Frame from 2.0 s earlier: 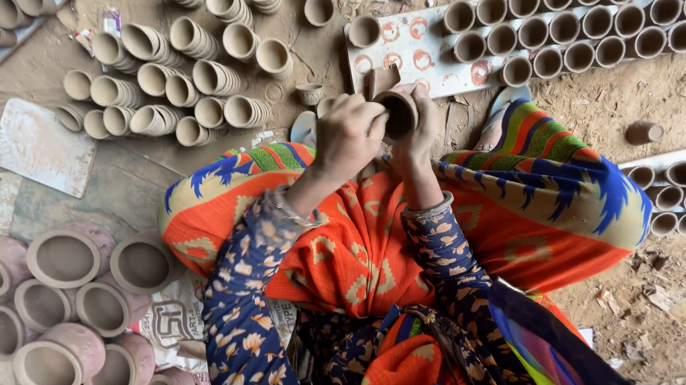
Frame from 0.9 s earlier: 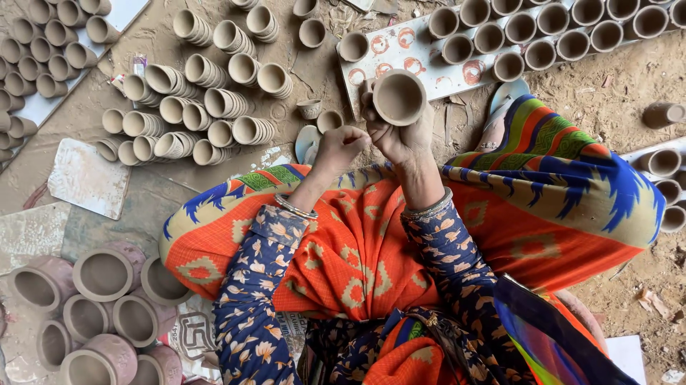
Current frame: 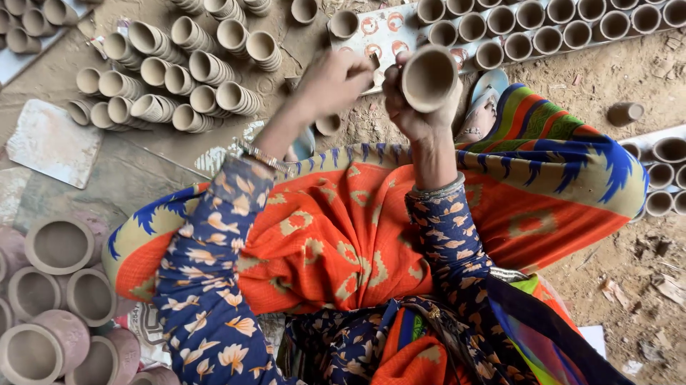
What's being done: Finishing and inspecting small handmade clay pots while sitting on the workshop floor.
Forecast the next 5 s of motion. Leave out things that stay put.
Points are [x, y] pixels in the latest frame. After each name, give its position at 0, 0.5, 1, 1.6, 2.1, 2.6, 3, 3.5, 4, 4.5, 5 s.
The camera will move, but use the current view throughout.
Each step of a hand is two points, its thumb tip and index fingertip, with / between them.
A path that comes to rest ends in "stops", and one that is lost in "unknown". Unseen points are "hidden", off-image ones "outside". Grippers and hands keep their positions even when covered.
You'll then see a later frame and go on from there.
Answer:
small patterned clay cup: [429, 79] [436, 55] [427, 59] [417, 57] [415, 82] [412, 66] [408, 51] [402, 27] [386, 36] [363, 40] [382, 44]
brown piece of sandpaper: [364, 64] [364, 64] [367, 58] [358, 62] [344, 17] outside [315, 7] [296, 7] [332, 34] [321, 43] [316, 49]
left hand: [369, 72]/[370, 76] [376, 9]/[367, 15] [362, 87]/[368, 73] [370, 73]/[370, 77] [362, 29]/[378, 19] [390, 31]/outside [384, 76]/[398, 25] [319, 62]/[368, 63] [357, 50]/[338, 32] [327, 62]/[335, 11] [325, 51]/[322, 32]
right hand: [448, 53]/[403, 59] [466, 52]/[437, 42] [452, 55]/[421, 47] [449, 49]/[411, 48] [444, 51]/[409, 55] [427, 54]/[409, 44] [377, 70]/[364, 55] outside outside/[375, 1] [367, 28]/[363, 10] [400, 11]/[369, 16]

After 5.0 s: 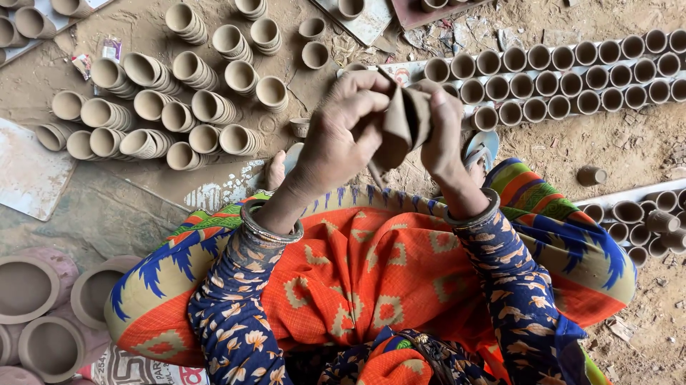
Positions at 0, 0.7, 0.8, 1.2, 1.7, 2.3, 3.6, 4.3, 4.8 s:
small patterned clay cup: [420, 115] [406, 127] [408, 128] [395, 133] [398, 124] [394, 145] hidden hidden [371, 155]
brown piece of sandpaper: [396, 128] [388, 129] [390, 131] [379, 129] [372, 130] [372, 146] [390, 193] [371, 174] [359, 162]
left hand: [383, 123]/[387, 108] [387, 119]/[387, 101] [393, 126]/[391, 98] [377, 112]/[370, 73] [376, 109]/[377, 106] [376, 130]/[370, 78] [396, 224]/[410, 185] [422, 226]/[445, 204] [370, 112]/[383, 97]
right hand: [445, 93]/[408, 90] [423, 116]/[392, 105] [426, 119]/[395, 106] [411, 119]/[386, 112] [404, 114]/[401, 105] [400, 138]/[388, 123] [376, 166]/[373, 158] [376, 166]/[363, 163] [373, 156]/[375, 130]

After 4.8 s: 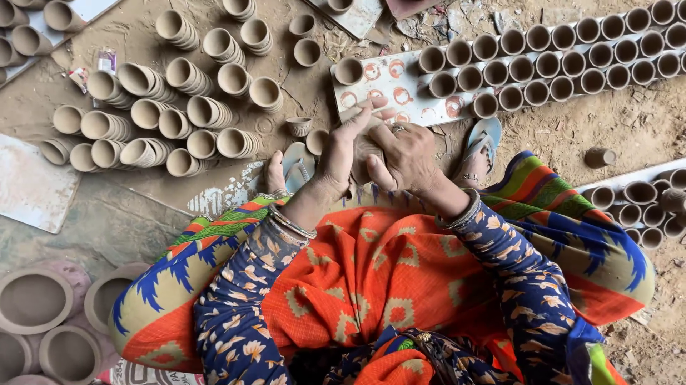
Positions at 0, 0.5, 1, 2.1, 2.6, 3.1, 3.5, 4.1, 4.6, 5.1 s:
small patterned clay cup: [368, 153] hidden hidden [365, 153] hidden hidden hidden hidden [407, 122] [388, 108]
brown piece of sandpaper: [355, 160] hidden hidden [340, 120] hidden hidden hidden hidden [350, 131] [318, 106]
left hand: [362, 110]/[376, 93] [391, 166]/[389, 133] [417, 188]/[428, 172] [359, 112]/[364, 97] [417, 181]/[422, 161] [375, 119]/[371, 87] [372, 123]/[381, 100] [387, 162]/[404, 129] [343, 89]/[358, 85] [381, 139]/[392, 109]
right hand: [369, 153]/[370, 126] [369, 143]/[374, 140] [369, 145]/[376, 148] [362, 153]/[370, 147] [374, 150]/[374, 143] [368, 141]/[370, 134] [365, 155]/[373, 152] [359, 154]/[366, 143] [417, 82]/[381, 108] [398, 76]/[367, 82]

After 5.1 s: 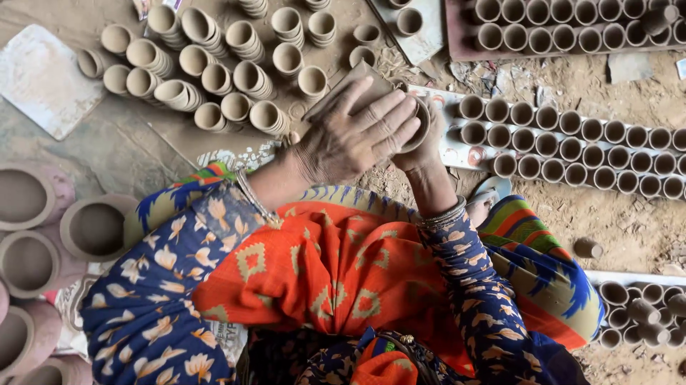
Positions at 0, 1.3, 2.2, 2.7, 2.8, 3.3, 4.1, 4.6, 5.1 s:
small patterned clay cup: [412, 123] [387, 131] [410, 105] [409, 106] [402, 105] [388, 115] [415, 145] [397, 159] [392, 164]
brown piece of sandpaper: [352, 92] [350, 104] [367, 42] [381, 49] [381, 62] [393, 68] [488, 78] [479, 88] [478, 106]
left hand: [398, 143]/[417, 118] [382, 160]/[390, 146] [365, 62]/[387, 27] [376, 58]/[393, 36] [380, 61]/[397, 43] [384, 50]/[395, 41] [473, 87]/[487, 67] [479, 72]/[444, 90] [464, 86]/[416, 113]
right hand: [431, 98]/[402, 93] [399, 99]/[380, 104] [444, 82]/[398, 82] [434, 86]/[397, 85] [427, 88]/[402, 82] [404, 82]/[377, 74] [433, 109]/[396, 93] [425, 135]/[393, 124] [417, 141]/[387, 139]

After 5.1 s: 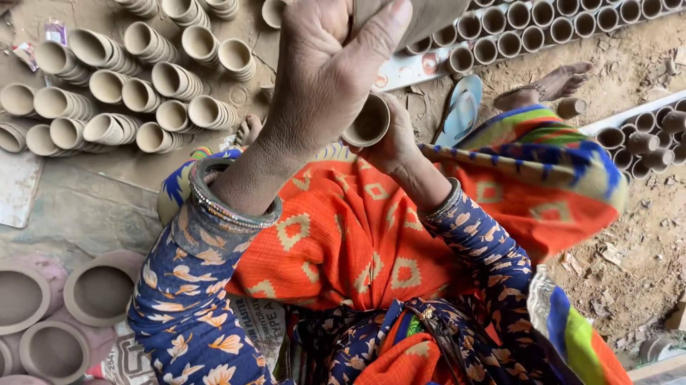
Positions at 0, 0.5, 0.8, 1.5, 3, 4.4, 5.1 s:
small patterned clay cup: [367, 121] [379, 115] [426, 107] [419, 108] [410, 118] [427, 107] [419, 107]
brown piece of sandpaper: [420, 19] [418, 24] [415, 45] [390, 95] [391, 127] [391, 106] [398, 116]
left hand: [398, 4]/[364, 54] [409, 37]/[420, 20] [417, 60]/[433, 37] [424, 131]/[432, 102] [419, 134]/[415, 130] [434, 132]/[435, 112] [420, 121]/[422, 112]
right hand: [380, 88]/[351, 99] [390, 84]/[364, 100] [434, 74]/[406, 96] [432, 81]/[412, 89] [418, 96]/[409, 100] [448, 80]/[418, 89] [442, 84]/[419, 87]

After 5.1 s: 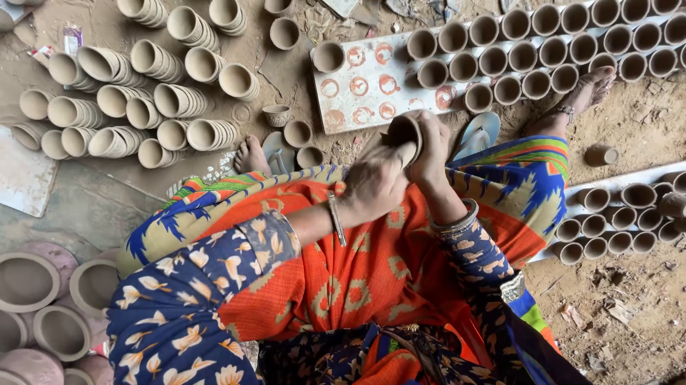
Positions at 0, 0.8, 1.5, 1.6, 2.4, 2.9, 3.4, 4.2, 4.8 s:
small patterned clay cup: [404, 137] [405, 130] [406, 126] [421, 117] [409, 104] [408, 94] [411, 117] [408, 114] [394, 116]
brown piece of sandpaper: [377, 148] [366, 132] [364, 137] [364, 132] [362, 90] [373, 106] [370, 104] [370, 116] [368, 126]
left hand: [399, 155]/[404, 144] [404, 149]/[406, 142] [405, 147]/[408, 144] [409, 142]/[413, 146] [385, 130]/[399, 113] [417, 117]/[412, 107] [385, 142]/[400, 122] [389, 141]/[404, 122] [403, 133]/[405, 123]
right hand: [428, 116]/[407, 114] [426, 113]/[409, 110] [429, 101]/[406, 108] [437, 107]/[415, 97] [428, 80]/[409, 93] [441, 89]/[423, 78] [423, 90]/[405, 101] [432, 88]/[409, 93] [424, 89]/[396, 96]

